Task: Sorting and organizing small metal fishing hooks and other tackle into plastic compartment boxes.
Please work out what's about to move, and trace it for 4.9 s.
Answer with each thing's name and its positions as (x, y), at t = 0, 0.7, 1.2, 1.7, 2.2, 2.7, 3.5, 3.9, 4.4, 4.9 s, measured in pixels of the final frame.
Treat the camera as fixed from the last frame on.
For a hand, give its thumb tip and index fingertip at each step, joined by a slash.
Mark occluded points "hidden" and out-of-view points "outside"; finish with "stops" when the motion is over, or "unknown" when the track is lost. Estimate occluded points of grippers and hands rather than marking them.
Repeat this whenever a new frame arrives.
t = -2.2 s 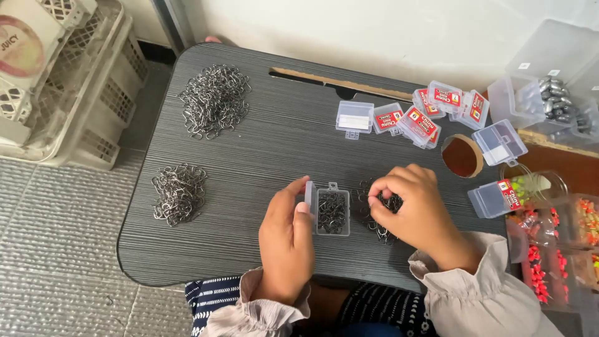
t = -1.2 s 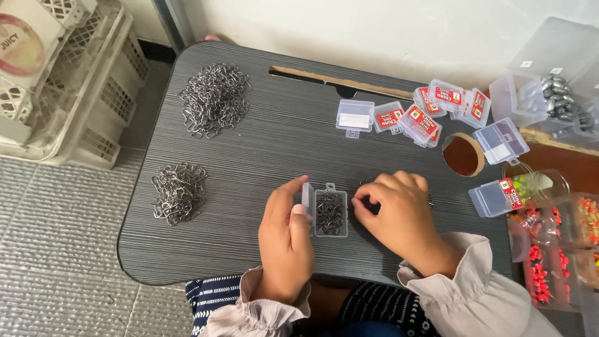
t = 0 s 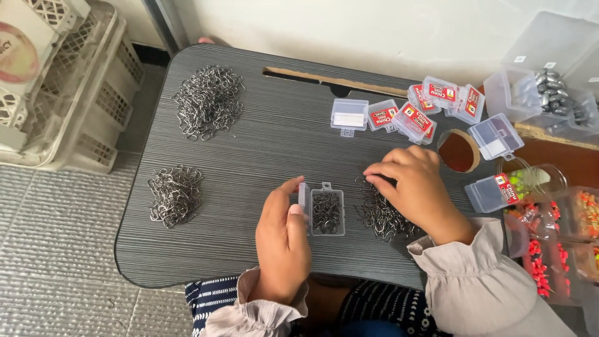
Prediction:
right hand: (369, 180)/(367, 176) (357, 199)/(358, 195) (369, 189)/(371, 179) (371, 189)/(373, 184) (361, 199)/(360, 188) (395, 168)/(393, 157) (372, 182)/(370, 178) (368, 190)/(369, 188) (378, 175)/(374, 167) (399, 173)/(397, 165)

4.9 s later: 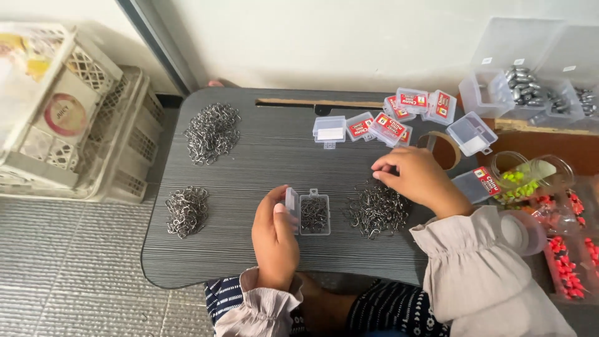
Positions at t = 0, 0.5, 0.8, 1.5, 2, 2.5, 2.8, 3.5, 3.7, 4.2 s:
clear plastic hook box with red label: (311, 213) (301, 214) (288, 207) (305, 219) (308, 197) (299, 199) (301, 198) (294, 198) (295, 198) (299, 196)
left hand: (279, 209)/(287, 190) (257, 202)/(276, 190) (242, 193)/(264, 183) (285, 201)/(281, 187) (288, 189)/(293, 168) (279, 193)/(281, 175) stops
right hand: (379, 176)/(377, 169) (371, 178)/(369, 175) (363, 175)/(361, 173) (355, 183)/(359, 180) (325, 197)/(328, 197) (365, 165)/(359, 156) (362, 170)/(359, 163) (323, 193)/(322, 191) (331, 182)/(325, 178) (353, 170)/(348, 164)

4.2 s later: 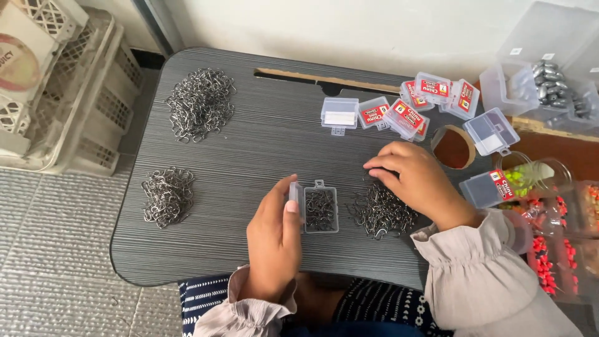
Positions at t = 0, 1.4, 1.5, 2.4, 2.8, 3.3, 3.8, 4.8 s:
right hand: (374, 175)/(368, 168) (390, 172)/(388, 168) (382, 182)/(381, 180) (360, 188)/(354, 185) (364, 209)/(364, 204) (355, 219)/(359, 207) (362, 204)/(363, 203) (339, 211)/(335, 203)

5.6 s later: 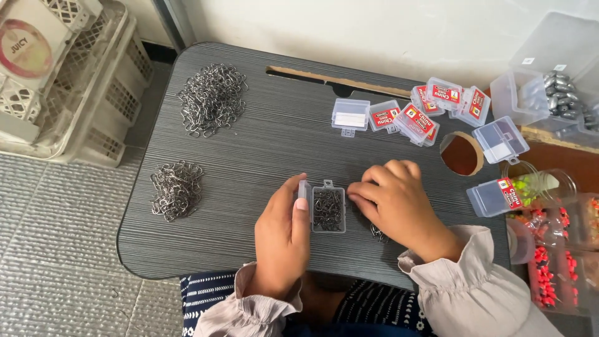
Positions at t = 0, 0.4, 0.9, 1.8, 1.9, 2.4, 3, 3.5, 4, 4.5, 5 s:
clear plastic hook box with red label: (325, 209) (325, 210) (326, 210) (325, 209) (327, 209) (329, 209) (330, 209) (333, 210) (337, 212) (287, 113) (285, 114)
clear plastic hook box with red label: (494, 197) (494, 197) (494, 197) (494, 197) (494, 197) (494, 197) (494, 197) (494, 197) (494, 197) (482, 183) (416, 171)
left hand: (300, 202)/(301, 179) (300, 202)/(301, 179) (300, 203)/(301, 178) (303, 201)/(303, 179) (301, 202)/(304, 178) (342, 223)/(317, 171) (346, 230)/(329, 186) (352, 234)/(332, 186) (341, 244)/(339, 184) (277, 144)/(289, 88) (334, 156)/(301, 81)
right hand: (352, 198)/(351, 193) (359, 199)/(357, 194) (361, 203)/(360, 197) (370, 197)/(369, 190) (366, 208)/(367, 195) (367, 203)/(366, 200) (363, 206)/(357, 193) (353, 213)/(342, 196) (423, 195)/(424, 160) (478, 209)/(503, 174) (424, 222)/(447, 148)

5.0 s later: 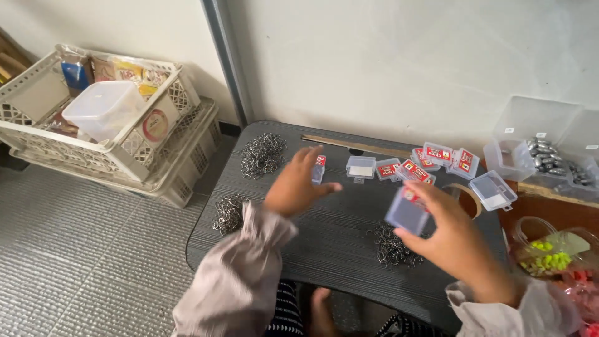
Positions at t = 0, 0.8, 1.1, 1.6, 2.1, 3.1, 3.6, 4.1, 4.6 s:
clear plastic hook box with red label: (409, 210) (360, 227) (363, 229) (359, 243) (343, 238) (343, 243) stops
small metal fishing hook: hidden hidden hidden hidden hidden (365, 215) (345, 219) (334, 221) (334, 221)
left hand: (340, 189)/(321, 144) (347, 227)/(339, 199) (359, 236)/(338, 198) (353, 247)/(342, 207) (327, 242)/(322, 196) (333, 252)/(328, 206) (334, 252)/(329, 206) (331, 247)/(329, 204) (332, 247)/(330, 204)
right hand: (401, 235)/(408, 181) (356, 226)/(365, 214) (361, 230)/(369, 214) (351, 253)/(351, 206) (361, 234)/(357, 199) (379, 227)/(377, 223) (355, 231)/(355, 227) (377, 217)/(373, 214) (369, 229)/(372, 227)

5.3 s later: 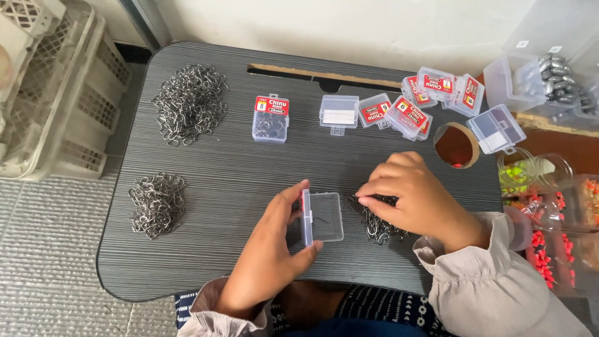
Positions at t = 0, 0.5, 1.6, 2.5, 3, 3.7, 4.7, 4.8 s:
right hand: (365, 204)/(363, 201) (347, 214)/(346, 209) (360, 201)/(358, 196) (355, 204)/(355, 192) (366, 204)/(368, 202) (358, 201)/(359, 202) (371, 198)/(367, 186) (371, 193)/(368, 187)

